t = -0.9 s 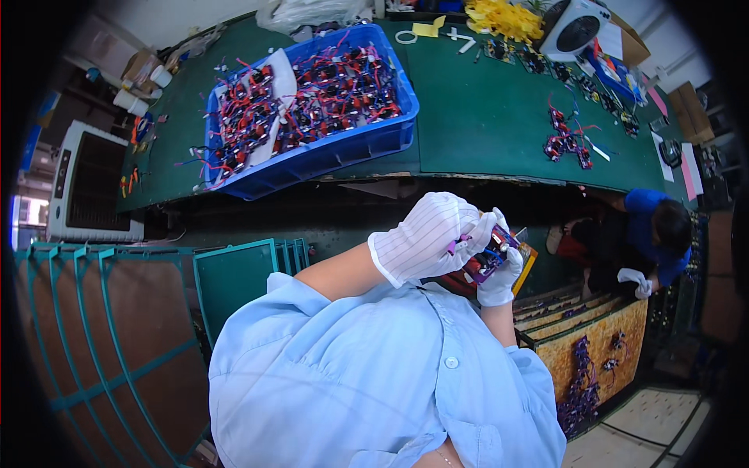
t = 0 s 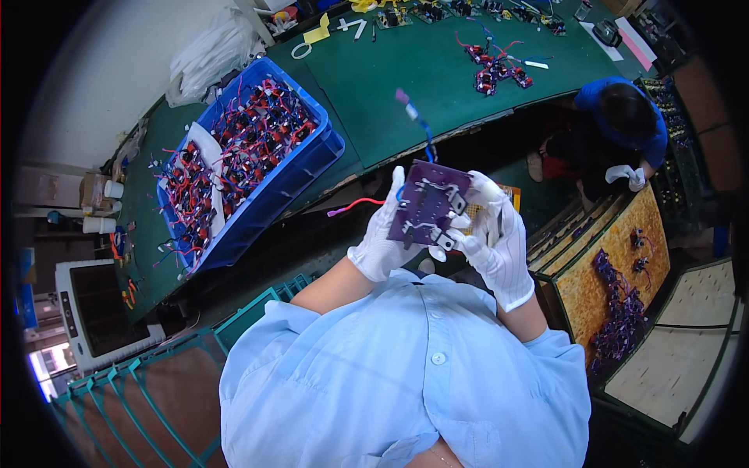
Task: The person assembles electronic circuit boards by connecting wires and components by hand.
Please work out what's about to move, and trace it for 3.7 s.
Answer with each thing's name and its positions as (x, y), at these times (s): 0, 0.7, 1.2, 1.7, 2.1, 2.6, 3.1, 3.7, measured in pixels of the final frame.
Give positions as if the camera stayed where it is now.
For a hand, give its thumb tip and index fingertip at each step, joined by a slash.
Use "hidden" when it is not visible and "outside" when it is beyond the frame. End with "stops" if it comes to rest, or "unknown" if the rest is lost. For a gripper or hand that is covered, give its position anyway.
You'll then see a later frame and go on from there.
purple circuit board with wires: (429, 205) (471, 238) (475, 230) (480, 217) (438, 213) (314, 196) (262, 177) (254, 220)
small dark flat scraper: hidden (534, 235) (538, 228) (540, 222) (507, 202) (385, 181) (295, 139) (267, 183)
left hand: (393, 172)/(451, 190) (456, 229)/(445, 216) (437, 200)/(448, 214) (473, 231)/(465, 209) (410, 231)/(407, 207) (258, 206)/(303, 188) (242, 207)/(248, 186) (210, 236)/(205, 211)
right hand: (459, 240)/(472, 173) (488, 238)/(492, 203) (511, 248)/(500, 206) (510, 234)/(498, 205) (481, 222)/(465, 192) (353, 206)/(339, 166) (288, 142)/(276, 148) (263, 217)/(256, 201)

